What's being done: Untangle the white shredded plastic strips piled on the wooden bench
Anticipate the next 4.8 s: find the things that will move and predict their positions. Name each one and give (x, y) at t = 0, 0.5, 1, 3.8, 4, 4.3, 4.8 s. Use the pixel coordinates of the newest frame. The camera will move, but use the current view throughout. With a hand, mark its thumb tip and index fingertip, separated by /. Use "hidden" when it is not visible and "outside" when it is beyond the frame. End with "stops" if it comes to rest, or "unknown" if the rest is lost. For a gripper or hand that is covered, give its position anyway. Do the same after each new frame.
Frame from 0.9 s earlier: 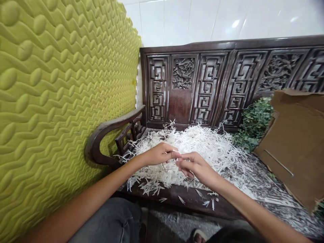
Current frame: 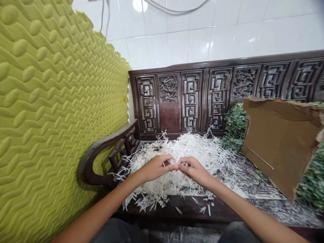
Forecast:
bunch of white plastic strips: (177, 164) (173, 163) (146, 216) (166, 184) (167, 178) (169, 173) (166, 190)
left hand: (178, 166)/(176, 167) (171, 158)/(167, 166) (156, 148)/(155, 156) unknown
right hand: (175, 163)/(178, 172) (172, 167)/(180, 175) (166, 234)/outside (170, 174)/(171, 182) (169, 175)/(170, 183) (169, 177)/(172, 185) (168, 183)/(173, 194)

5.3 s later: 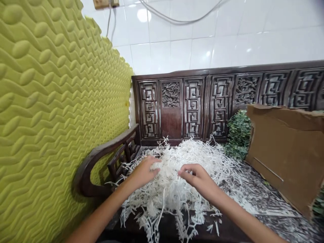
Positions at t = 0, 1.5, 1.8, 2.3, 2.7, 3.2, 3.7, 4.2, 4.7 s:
bunch of white plastic strips: (173, 179) (178, 178) (177, 180) (177, 180) (177, 180) (176, 174) (176, 173) (179, 176) (179, 177)
left hand: (161, 168)/(163, 163) (177, 175)/(170, 183) (174, 176)/(169, 182) (173, 176)/(169, 183) (174, 176)/(170, 184) (176, 167)/(173, 177) (173, 161)/(172, 171) (180, 186)/(173, 171) (175, 170)/(172, 175)
right hand: (179, 171)/(183, 181) (176, 182)/(179, 190) (176, 183)/(180, 191) (178, 184)/(177, 186) (177, 183)/(178, 186) (176, 178)/(178, 182) (176, 185)/(172, 177) (177, 177)/(181, 187) (180, 181)/(190, 188)

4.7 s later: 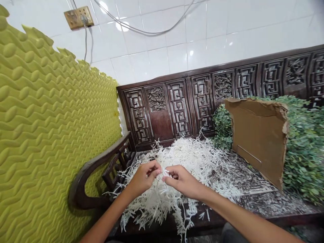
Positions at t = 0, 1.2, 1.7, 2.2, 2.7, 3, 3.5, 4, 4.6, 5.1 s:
bunch of white plastic strips: (164, 175) (174, 169) (162, 172) (177, 166) (165, 169) (166, 170) (171, 163) (166, 167) (164, 165) (173, 164)
left hand: (161, 170)/(159, 174) (147, 155)/(140, 171) (160, 168)/(156, 176) (150, 155)/(146, 165) (164, 166)/(161, 177) (158, 159)/(155, 175) (156, 160)/(157, 161) (167, 167)/(164, 180) (162, 158)/(160, 170) (146, 153)/(146, 161)
right hand: (163, 179)/(172, 183) (170, 165)/(174, 174) (161, 173)/(162, 182) (175, 160)/(174, 168) (162, 171)/(163, 181) (167, 166)/(166, 173) (168, 162)/(175, 169) (164, 168)/(169, 175) (166, 164)/(170, 172) (172, 158)/(180, 167)

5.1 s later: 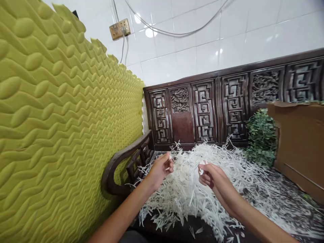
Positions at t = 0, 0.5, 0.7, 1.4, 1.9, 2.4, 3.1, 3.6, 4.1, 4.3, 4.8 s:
bunch of white plastic strips: (200, 170) (198, 172) (198, 172) (196, 175) (195, 176) (193, 172) (192, 175) (195, 177) (187, 169) (181, 168) (181, 175)
left hand: (171, 153)/(170, 161) (170, 158)/(169, 162) (171, 159)/(169, 163) (174, 165)/(172, 163) (174, 164)/(172, 164) (185, 169)/(185, 176) (190, 175)/(188, 181) (193, 180)/(187, 189) (180, 166)/(177, 173) (174, 160)/(171, 167) (181, 172)/(178, 178)
right hand: (200, 164)/(209, 176) (196, 169)/(204, 178) (195, 170)/(205, 179) (193, 175)/(202, 184) (191, 177)/(202, 185) (191, 173)/(192, 175) (189, 178)/(191, 184) (192, 182)/(203, 190) (189, 174)/(192, 180) (184, 179)/(182, 178) (182, 176)/(181, 186)

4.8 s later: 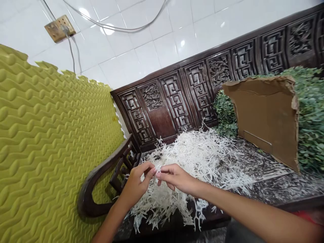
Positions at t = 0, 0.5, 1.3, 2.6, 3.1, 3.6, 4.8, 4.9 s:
bunch of white plastic strips: (156, 173) (164, 169) (167, 173) (173, 132) (164, 146) (157, 150) (164, 153) (164, 153)
left hand: (156, 169)/(155, 176) (164, 169)/(162, 177) (157, 178)/(149, 165) (160, 192)/(152, 176) (155, 170)/(151, 165) (155, 147)/(150, 150) (160, 148)/(161, 152) (160, 150)/(161, 153)
right hand: (156, 173)/(158, 183) (163, 170)/(170, 178) (163, 176)/(176, 176) (173, 137)/(172, 123) (166, 143)/(173, 136) (156, 148)/(159, 138) (160, 150)/(161, 147) (160, 149)/(160, 147)

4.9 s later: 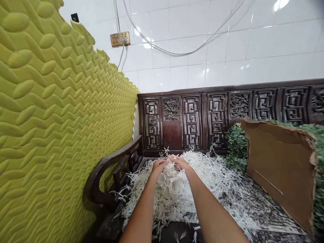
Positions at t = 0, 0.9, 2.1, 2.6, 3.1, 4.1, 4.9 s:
bunch of white plastic strips: (171, 164) (168, 165) (170, 166) (169, 165) (170, 167) (181, 158) (173, 161)
left hand: (170, 159)/(169, 163) (167, 158)/(166, 163) (168, 159)/(168, 163) (170, 160)/(168, 163) (169, 157)/(167, 166) (152, 147)/(152, 158) (172, 156)/(170, 162)
right hand: (168, 158)/(168, 157) (166, 163)/(165, 165) (167, 158)/(166, 160) (166, 159)/(167, 164) (165, 165)/(167, 166) (181, 149)/(178, 154) (172, 154)/(171, 155)

